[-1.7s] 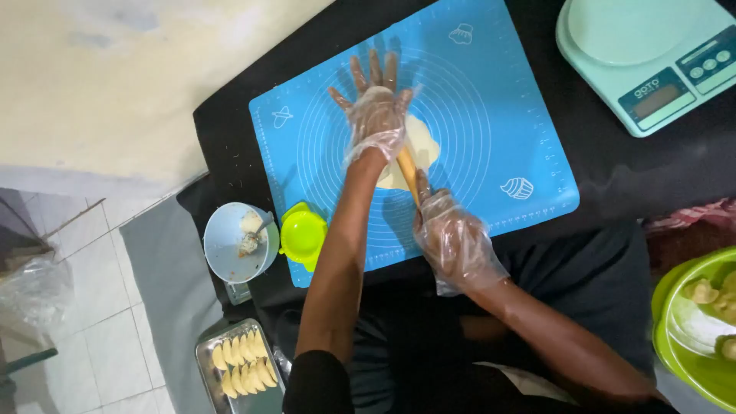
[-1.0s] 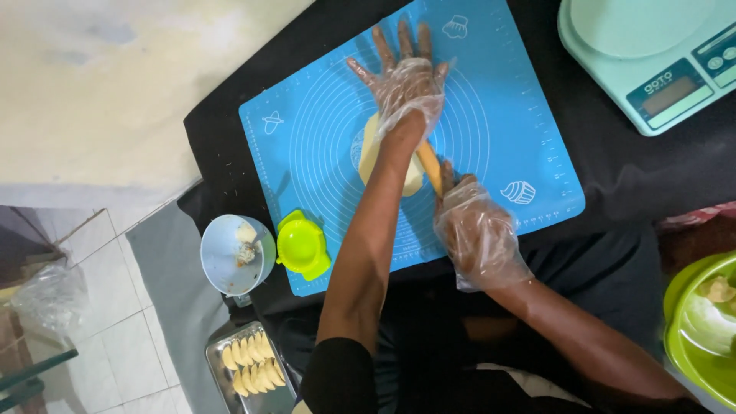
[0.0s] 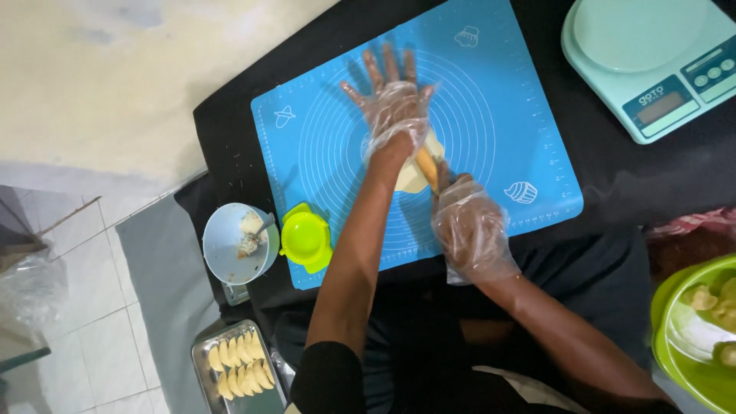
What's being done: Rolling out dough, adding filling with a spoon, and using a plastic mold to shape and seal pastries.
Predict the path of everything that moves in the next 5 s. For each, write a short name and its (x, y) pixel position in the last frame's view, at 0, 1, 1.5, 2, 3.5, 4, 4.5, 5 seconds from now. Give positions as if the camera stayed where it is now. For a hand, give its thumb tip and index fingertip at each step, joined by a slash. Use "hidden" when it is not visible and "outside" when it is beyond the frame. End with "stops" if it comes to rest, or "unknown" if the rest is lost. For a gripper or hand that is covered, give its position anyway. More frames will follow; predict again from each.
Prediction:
wooden rolling pin: (428, 167) (434, 160) (444, 193) (409, 173) (367, 152) (390, 154) (381, 137) (379, 145)
left hand: (430, 83)/(406, 48) (409, 57)/(398, 25) (411, 206)/(394, 163) (402, 220)/(380, 195) (387, 209)/(370, 185) (399, 192)/(383, 183) (386, 188)/(365, 170) (382, 183)/(365, 170)
right hand: (453, 178)/(454, 149) (459, 204)/(468, 188) (504, 200)/(492, 179) (442, 129)/(410, 135) (308, 140)/(297, 92) (354, 149)/(345, 106) (329, 125)/(322, 83) (334, 99)/(320, 49)

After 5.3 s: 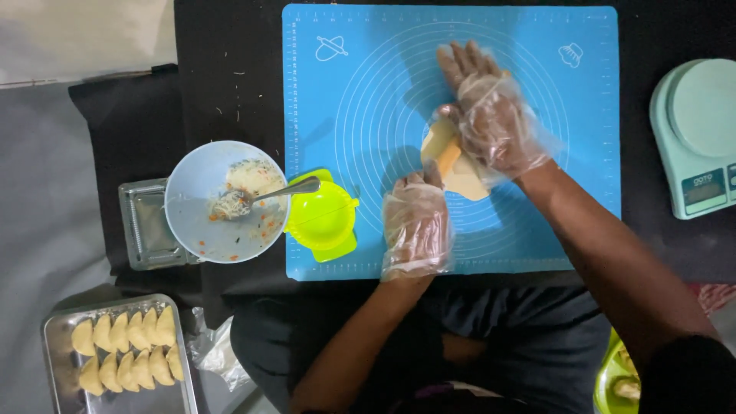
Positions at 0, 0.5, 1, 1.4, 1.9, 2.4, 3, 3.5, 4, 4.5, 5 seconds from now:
wooden rolling pin: (454, 146) (446, 119) (440, 101) (463, 146) (467, 109) (457, 80) (493, 149) (485, 160) (471, 171) (451, 196) (489, 183)
left hand: (426, 195)/(418, 160) (422, 178)/(405, 148) (417, 159)/(404, 150) (425, 177)/(424, 164) (459, 104)/(419, 60) (432, 98)/(408, 75) (417, 131)/(432, 119) (490, 89)/(466, 37) (461, 107)/(447, 54) (420, 140)/(407, 86) (503, 88)/(473, 24)
right hand: (435, 106)/(439, 51) (390, 79)/(404, 15) (479, 17)/(471, 4) (465, 95)/(478, 41) (444, 57)/(461, 13) (495, 55)/(496, 26) (545, 168)/(549, 176) (492, 194)/(516, 140) (485, 222)/(504, 180) (472, 285)/(477, 224) (527, 200)/(516, 239)

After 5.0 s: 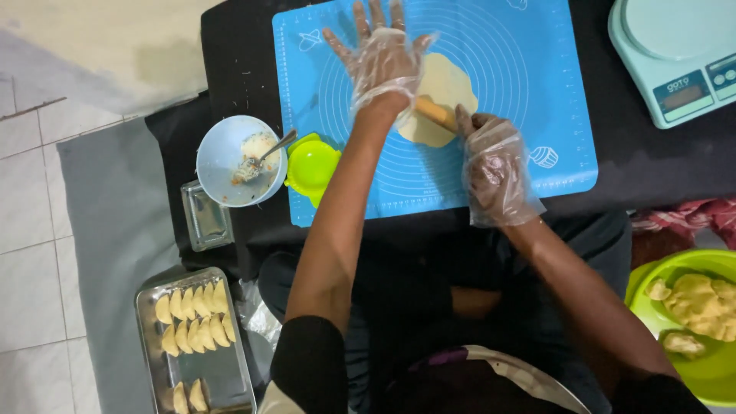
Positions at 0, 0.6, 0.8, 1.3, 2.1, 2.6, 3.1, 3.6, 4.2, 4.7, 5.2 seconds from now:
wooden rolling pin: (434, 110) (419, 131) (412, 134) (399, 152) (414, 117) (392, 146) (443, 115) (437, 132) (445, 154) (425, 122) (413, 102)
left hand: (430, 32)/outside (409, 65)/(379, 33) (401, 70)/(369, 37) (382, 100)/(351, 67) (386, 71)/(369, 32) (367, 97)/(340, 55) (405, 77)/(390, 41) (398, 112)/(382, 77) (393, 176)/(390, 132) (402, 174)/(390, 144) (390, 161)/(374, 136)
right hand: (458, 111)/(459, 149) (434, 179)/(437, 135) (435, 180)/(429, 137) (432, 203)/(429, 158) (427, 163)/(423, 132) (422, 191)/(415, 165) (492, 120)/(480, 104) (488, 131)/(473, 115) (494, 151)/(488, 152) (466, 82)/(449, 77) (373, 91)/(373, 47)

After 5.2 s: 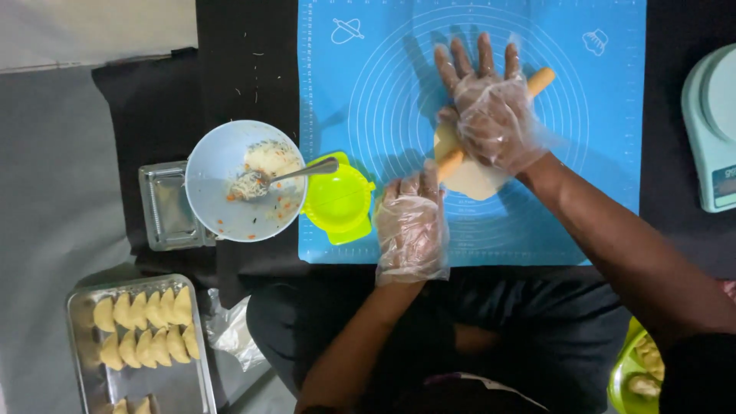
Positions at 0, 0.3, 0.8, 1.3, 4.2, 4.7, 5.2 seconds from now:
wooden rolling pin: (483, 131) (479, 123) (472, 118) (470, 129) (484, 156) (470, 130) (599, 166)
left hand: (440, 192)/(429, 161) (435, 184)/(423, 143) (432, 191)/(428, 140) (436, 177)/(428, 157) (443, 196)/(430, 151) (434, 197)/(423, 155) (403, 243)/(372, 214)
right hand: (434, 104)/(441, 48) (403, 87)/(417, 24) (391, 71)/(404, 9) (476, 33)/(476, 27) (502, 83)/(476, 51) (419, 74)/(426, 20) (579, 181)/(584, 149)

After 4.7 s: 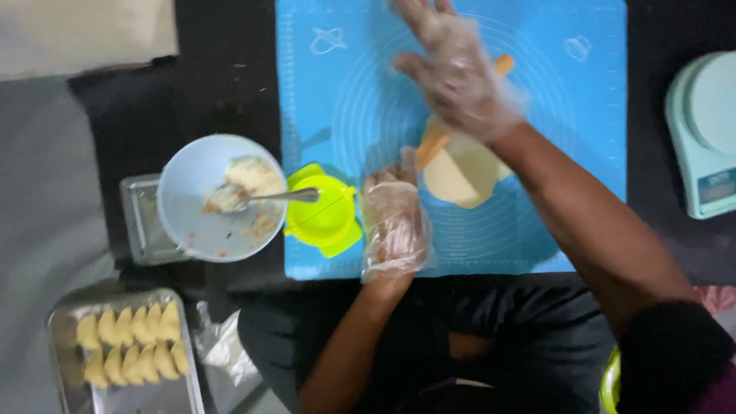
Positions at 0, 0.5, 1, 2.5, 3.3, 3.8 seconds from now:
wooden rolling pin: (453, 121) (589, 163) (597, 159) (610, 149) stops
lime green plastic dumpling mold: (322, 210) (321, 207) (365, 230) (494, 134) (485, 134) (420, 245)
left hand: (416, 192)/(403, 149) (385, 241)/(351, 212) (380, 269)/(380, 241) (456, 156)/(442, 149) (457, 152)/(442, 147) (383, 274)/(388, 268)
right hand: (395, 64)/(399, 7) (561, 172)/(565, 140) (585, 155)/(604, 165) (522, 114)/(523, 98) (501, 114)/(504, 100) (451, 216)/(440, 199)

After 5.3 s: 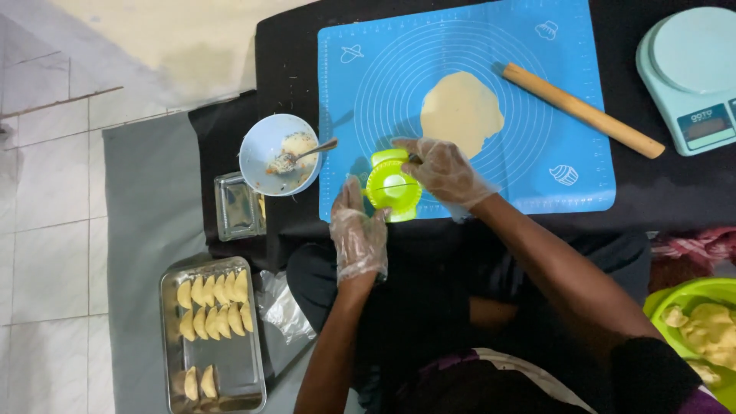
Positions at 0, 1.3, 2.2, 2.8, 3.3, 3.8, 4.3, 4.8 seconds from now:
wooden rolling pin: (583, 110) (576, 114) (452, 139) (491, 136) (561, 126) (590, 106) stops
left hand: (391, 211)/(357, 180) (418, 95)/(421, 81) (493, 97)/(494, 57) (546, 74)/(557, 25) (434, 70)/(435, 48) (421, 74)/(426, 62) (421, 73)/(425, 63) (430, 74)/(433, 68)
right hand: (406, 161)/(398, 149) (567, 112)/(578, 98) (473, 148)/(479, 150) (509, 158)/(512, 167) (578, 126)/(588, 140) (504, 96)/(509, 106) (473, 70)/(478, 72) (461, 69)/(464, 70)

